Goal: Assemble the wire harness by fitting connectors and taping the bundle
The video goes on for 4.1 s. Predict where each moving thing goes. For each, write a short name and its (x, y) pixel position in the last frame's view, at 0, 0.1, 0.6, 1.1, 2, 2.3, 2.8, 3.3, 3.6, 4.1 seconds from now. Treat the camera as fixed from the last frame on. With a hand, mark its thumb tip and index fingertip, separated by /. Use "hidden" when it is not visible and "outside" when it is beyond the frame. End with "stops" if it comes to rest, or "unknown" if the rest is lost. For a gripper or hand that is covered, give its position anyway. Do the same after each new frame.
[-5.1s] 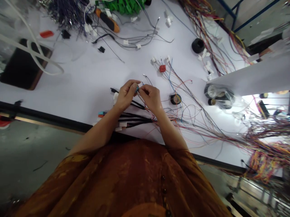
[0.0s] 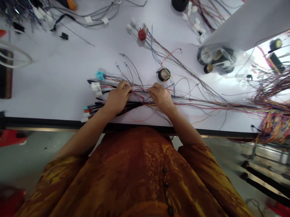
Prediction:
multicolored wire harness: (141, 99) (141, 99) (142, 100) (142, 100) (141, 101) (141, 100) (139, 101) (137, 102) stops
small white connector: hidden hidden hidden hidden hidden hidden (121, 92) (111, 85) (106, 88) (108, 90)
left hand: (130, 94)/(132, 91) (130, 93)/(132, 91) (130, 93)/(133, 92) (130, 93)/(133, 94) (128, 93)/(130, 94) (129, 93)/(133, 91) (128, 91)/(129, 91) (108, 80)/(113, 80) (103, 85)/(106, 82) (106, 89)/(108, 85)
right hand: (149, 91)/(148, 92) (149, 91)/(147, 92) (150, 90)/(146, 90) (146, 92)/(142, 92) (135, 88)/(138, 94) (144, 88)/(144, 91) (135, 85)/(129, 82) (123, 85)/(123, 88) (119, 91)/(122, 96) (120, 94)/(123, 99)

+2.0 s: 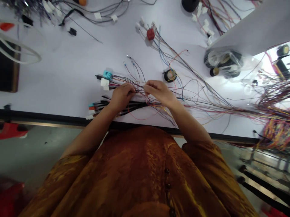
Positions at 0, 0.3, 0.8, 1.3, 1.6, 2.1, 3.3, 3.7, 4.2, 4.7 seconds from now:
multicolored wire harness: (146, 101) (146, 100) (144, 101) (143, 102) (140, 102) (141, 103) (153, 100) (153, 100) (153, 99) (151, 99)
small white connector: hidden hidden (127, 91) (118, 84) (115, 86) (116, 89) (110, 79) (118, 77) (118, 79) (118, 80)
left hand: (133, 92)/(135, 93) (134, 92)/(138, 91) (133, 90)/(134, 90) (116, 78)/(120, 78) (112, 84)/(114, 81) (115, 88)/(116, 84) (110, 76)/(109, 72) (118, 74)/(114, 68) (118, 76)/(115, 70) (118, 76)/(114, 71)
right hand: (141, 88)/(143, 94) (150, 88)/(149, 91) (142, 85)/(136, 82) (132, 85)/(132, 88) (127, 91)/(129, 95) (128, 94)/(129, 99) (188, 92)/(185, 96) (187, 90)/(185, 91) (185, 92)/(183, 94) (183, 91)/(181, 93)

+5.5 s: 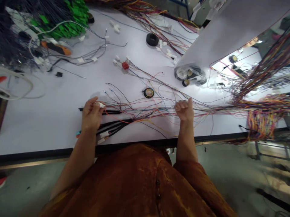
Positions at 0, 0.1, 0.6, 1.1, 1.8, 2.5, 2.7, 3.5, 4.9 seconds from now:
multicolored wire harness: (135, 116) (135, 116) (136, 117) (127, 119) (123, 119) (123, 119) (123, 119) (124, 120) (129, 117)
small white connector: (101, 105) (101, 105) (101, 104) (98, 106) (97, 106) (97, 106) (97, 106) (103, 109) (89, 85)
left hand: (101, 101)/(97, 98) (101, 101)/(97, 99) (100, 100)/(97, 98) (95, 103)/(95, 101) (91, 105)/(95, 103) (93, 106)/(95, 103) (93, 106)/(95, 104) (100, 107)/(101, 106) (96, 101)/(92, 93)
right hand: (189, 95)/(187, 107) (195, 96)/(191, 108) (193, 96)/(185, 105) (92, 97)/(96, 103) (107, 107)/(110, 112) (107, 104)/(113, 111) (106, 104)/(113, 111) (105, 107)/(113, 112) (110, 98)/(107, 101)

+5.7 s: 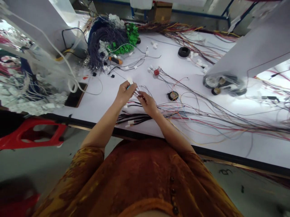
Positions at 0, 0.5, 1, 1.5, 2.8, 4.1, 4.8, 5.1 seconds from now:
light blue connector: (128, 87) (127, 90) (137, 88) (137, 88) (135, 89) (131, 92) stops
small white connector: (130, 81) (127, 82) (138, 81) hidden (135, 82) (131, 85) (132, 83) (133, 84)
left hand: (137, 85)/(135, 88) (133, 84)/(130, 90) (145, 92)/(144, 96) (145, 92)/(141, 99) (142, 93)/(140, 98) (140, 96)/(139, 100) stops
right hand: (137, 97)/(135, 93) (143, 99)/(142, 104) (145, 99)/(143, 102) (134, 82)/(139, 86) (143, 98)/(144, 103) (173, 48)/(172, 52) (136, 89)/(138, 91) (136, 89)/(137, 92)

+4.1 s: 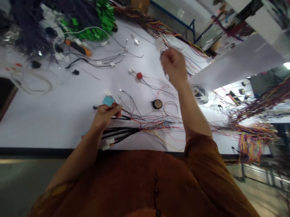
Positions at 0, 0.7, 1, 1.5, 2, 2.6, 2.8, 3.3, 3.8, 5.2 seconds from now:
multicolored wire harness: (140, 125) (138, 128) (137, 127) (137, 127) (140, 125) (141, 126) (139, 126) (138, 125) (133, 125) (140, 127)
light blue connector: (108, 101) (108, 102) (109, 102) (107, 102) (99, 107) (97, 113) (96, 111) (99, 107) (101, 102) (103, 112)
small white connector: (108, 92) (111, 92) (112, 92) (107, 92) (96, 98) (93, 105) (93, 102) (99, 96) (101, 93) (104, 99)
thin black tape roll: (157, 104) (157, 104) (157, 104) (157, 104) (157, 104) (157, 102) (151, 104) (129, 111) (122, 118) (133, 109)
left hand: (122, 107)/(120, 112) (123, 107)/(121, 112) (122, 108)/(121, 111) (123, 108)/(121, 111) (115, 110)/(114, 112) (114, 114)/(112, 116) (114, 113)/(112, 114) (115, 111)/(113, 112) (115, 107)/(115, 111) (121, 115)/(119, 116)
right hand: (162, 56)/(161, 60) (116, 99)/(119, 101) (116, 99)/(118, 102) (123, 111)/(122, 113) (133, 117)/(131, 117) (163, 99)/(161, 97) unknown

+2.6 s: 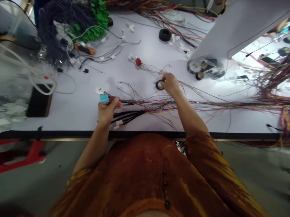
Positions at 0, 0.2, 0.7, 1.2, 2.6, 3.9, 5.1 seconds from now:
multicolored wire harness: (145, 108) (143, 107) (142, 107) (138, 107) (144, 107) stops
light blue connector: (104, 98) (104, 96) (105, 92) (106, 88) (108, 95) (124, 73) (106, 88)
small white connector: (100, 91) (99, 89) (103, 83) (104, 80) (106, 83) (119, 68) hidden
thin black tape roll: (160, 85) (154, 87) (131, 93) (125, 100) (135, 92) (127, 104) (140, 96)
left hand: (118, 98)/(117, 100) (118, 97)/(117, 99) (118, 95)/(118, 97) (119, 92)/(119, 95) (123, 97)/(123, 99) (135, 92)/(130, 94) (129, 94)/(128, 98)

